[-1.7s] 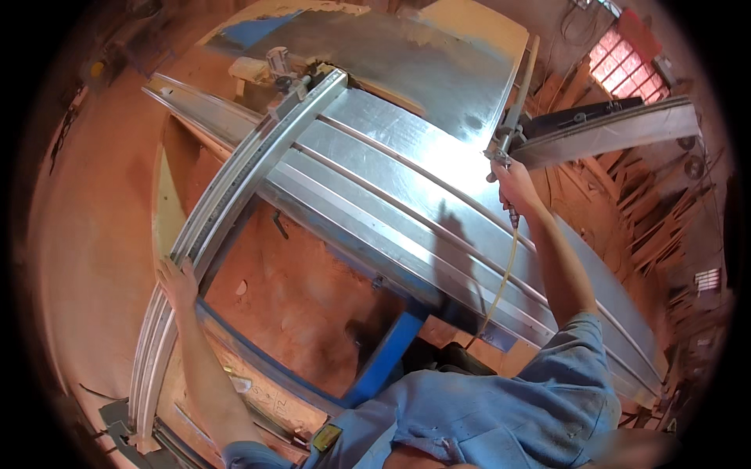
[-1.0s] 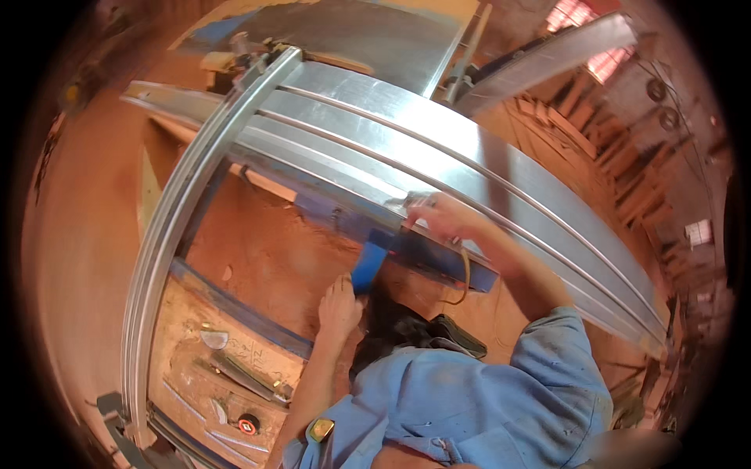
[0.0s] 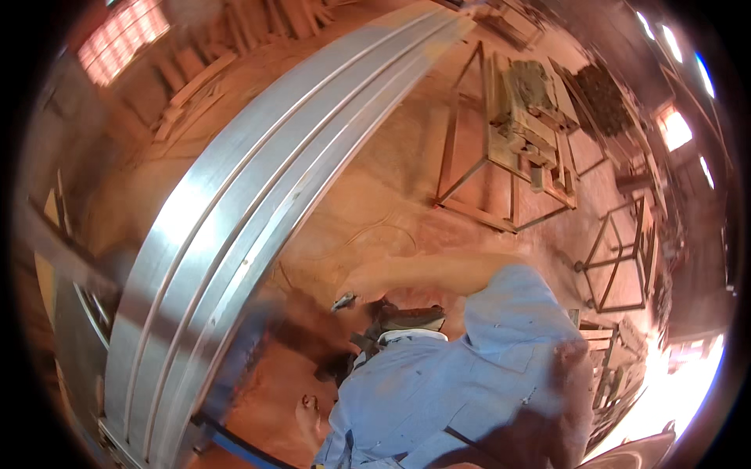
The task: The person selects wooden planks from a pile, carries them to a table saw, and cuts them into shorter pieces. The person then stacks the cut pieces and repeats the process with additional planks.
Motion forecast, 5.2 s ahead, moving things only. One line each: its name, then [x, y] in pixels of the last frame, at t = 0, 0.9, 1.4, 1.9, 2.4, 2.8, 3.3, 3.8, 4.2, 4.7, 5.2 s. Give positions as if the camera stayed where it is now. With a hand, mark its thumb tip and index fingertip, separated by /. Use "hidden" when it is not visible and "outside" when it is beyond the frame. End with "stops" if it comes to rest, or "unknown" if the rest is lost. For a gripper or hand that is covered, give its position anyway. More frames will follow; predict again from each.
metal air blow gun with hose: [344, 303] [422, 105] [434, 57] [448, 48] [478, 41] [468, 51] hidden hidden hidden hidden hidden
left hand: [312, 399]/[311, 397] [330, 256]/[324, 247] [300, 238]/[297, 236] [332, 160]/[321, 159] [363, 105]/[357, 94] [385, 88]/[378, 77] [397, 95]/[386, 83] [399, 89]/[388, 74] [414, 192]/[406, 197] [459, 229]/[458, 231] [457, 257]/[452, 259]
right hand: [351, 308]/[346, 304] [421, 104]/[422, 109] [429, 57]/[431, 61] [446, 47]/[448, 52] [474, 39]/[470, 43] [464, 50]/[463, 55] [461, 51]/[456, 54] [453, 94]/[453, 97] [422, 125]/[424, 131] [390, 167]/[393, 168] [380, 235]/[377, 229]

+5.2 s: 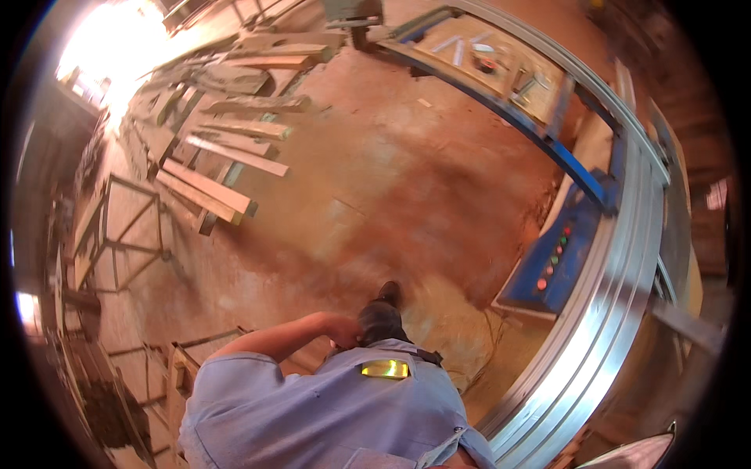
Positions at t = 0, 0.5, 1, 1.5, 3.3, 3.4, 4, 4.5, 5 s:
wide brown plank with a dark knot: [282, 49] [282, 49] [282, 49] [282, 49] [282, 49] [282, 49] [282, 49] [301, 47] [301, 50]
left hand: [354, 351]/[354, 346] [357, 336]/[355, 333] [393, 319]/[388, 320] [373, 328]/[373, 324] [339, 140]/[340, 138] [337, 133]/[337, 131] [321, 95]/[316, 100] [319, 100]/[314, 107] [323, 106]/[317, 114]
right hand: [446, 381]/[443, 384] [474, 317]/[478, 323] [512, 295]/[513, 294] [503, 280]/[506, 280] [415, 102]/[416, 109] [413, 97]/[413, 104] [362, 48]/[365, 58] [350, 47]/[342, 61] [344, 46]/[339, 61]

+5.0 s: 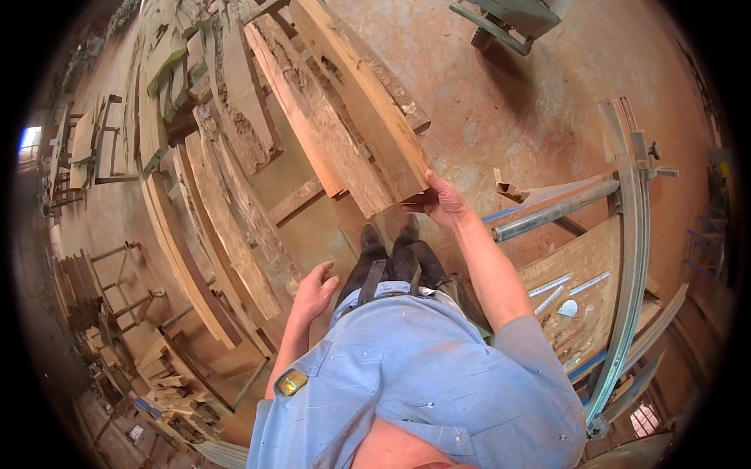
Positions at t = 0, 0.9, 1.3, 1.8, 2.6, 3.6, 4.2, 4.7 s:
wide brown plank with a dark knot: [366, 100] [342, 97] [354, 86] [360, 83] [355, 79] [348, 77] stops
long grey plank with rotten streak: [243, 100] [243, 100] [243, 100] [243, 100] [243, 100] [237, 87] [236, 86] [235, 101]
left hand: [335, 278]/[329, 264] [338, 276]/[331, 262] [347, 273]/[339, 259] [348, 262]/[341, 248] [256, 159]/[274, 165] [263, 154]/[272, 150] [266, 157]/[279, 159] [301, 242]/[266, 226]
right hand: [430, 171]/[411, 172] [391, 195]/[409, 164] [419, 176]/[418, 164] [443, 164]/[419, 170] [451, 168]/[449, 163] [485, 218]/[491, 206] [473, 216]/[477, 203] [454, 189]/[456, 175]

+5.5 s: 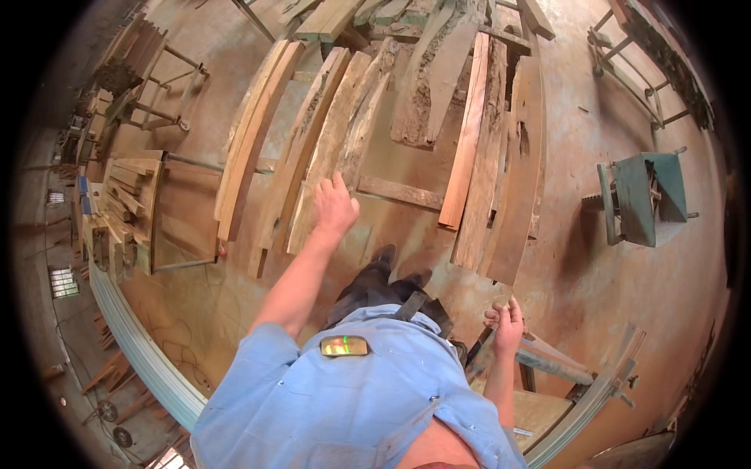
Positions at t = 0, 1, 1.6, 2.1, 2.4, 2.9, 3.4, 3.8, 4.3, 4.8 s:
pale yellowish squared beam: [243, 127] [243, 127] [243, 127] [243, 127] [243, 127] [256, 132] [258, 141] [253, 139] [239, 149] [248, 141]
reddish squared beam: [255, 138] [255, 138] [255, 138] [255, 138] [255, 138] [255, 138] [256, 151] [266, 149] [259, 155] [269, 155]
left hand: [351, 201]/[335, 173] [292, 237]/[268, 217] [294, 238]/[275, 216] [297, 224]/[273, 202] [257, 201]/[230, 183] [245, 202]/[237, 190] [241, 199]/[251, 204] [235, 200]/[248, 206] [218, 199]/[238, 209] [237, 211]/[237, 214]
right hand: [504, 307]/[509, 297] [360, 233]/[379, 213] [335, 209]/[356, 192] [350, 195]/[348, 203] [377, 190]/[376, 204] [375, 228]/[390, 224] [234, 226]/[261, 221] [251, 222]/[249, 226] [247, 220]/[239, 225] [244, 223]/[251, 226]

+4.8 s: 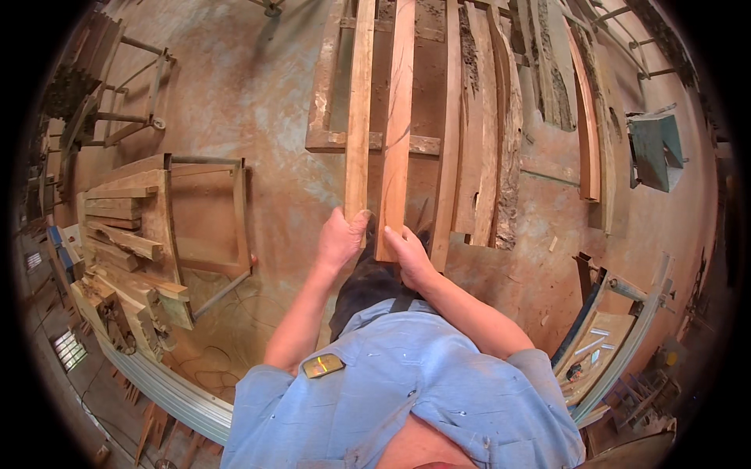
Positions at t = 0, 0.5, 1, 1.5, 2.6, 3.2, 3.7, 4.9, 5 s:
pale yellowish squared beam: [359, 111] [375, 108] [374, 119] [374, 115] [411, 143] [423, 96] stops
reddish squared beam: [398, 129] [399, 122] [396, 127] [397, 119] [434, 149] [446, 97] stops
left hand: [367, 213]/[350, 215] [378, 229]/[349, 206] [378, 192]/[354, 169] [387, 192]/[369, 160] [428, 185]/[403, 151] [372, 160]/[358, 124] [376, 164]/[360, 129] [330, 157]/[333, 127] [313, 145]/[315, 117]
right hand: [387, 227]/[381, 227] [390, 222]/[380, 228] [390, 228]/[381, 228] [374, 239]/[380, 227] [517, 229]/[520, 212] [542, 169]/[525, 179] [537, 165]/[519, 165] [416, 213]/[452, 195] [408, 214]/[444, 195]

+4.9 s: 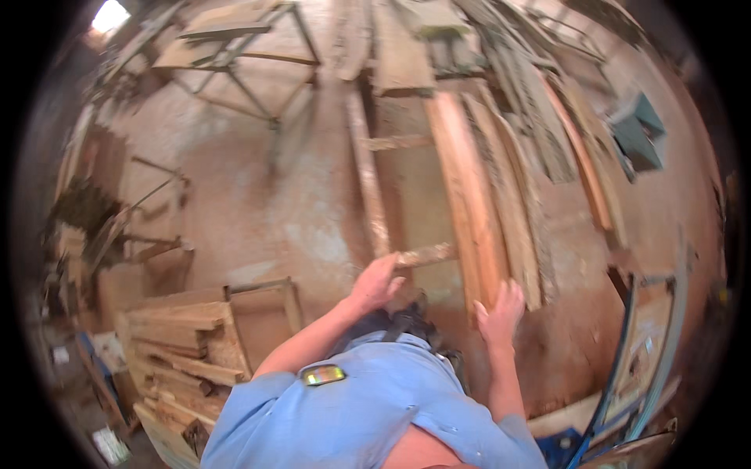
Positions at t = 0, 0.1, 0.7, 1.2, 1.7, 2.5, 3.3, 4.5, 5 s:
pale yellowish squared beam: [455, 205] [455, 205] [455, 205] [455, 205] [455, 205] [455, 205] [455, 205] [418, 169] [425, 145]
left hand: [401, 280]/[397, 254] [384, 273]/[379, 248] [300, 199]/[296, 190] [289, 176]/[287, 173] [267, 135]/[265, 136] [259, 85]/[262, 89] [258, 82]/[261, 84] [263, 120]/[263, 121] [289, 111]/[292, 109]
right hand: [479, 305]/[504, 283] [473, 308]/[498, 285] [436, 276]/[464, 257] [377, 195]/[399, 179] [351, 127]/[368, 118] [315, 93]/[332, 88] [362, 135]/[389, 133] [407, 186]/[439, 177] [379, 184]/[419, 179]

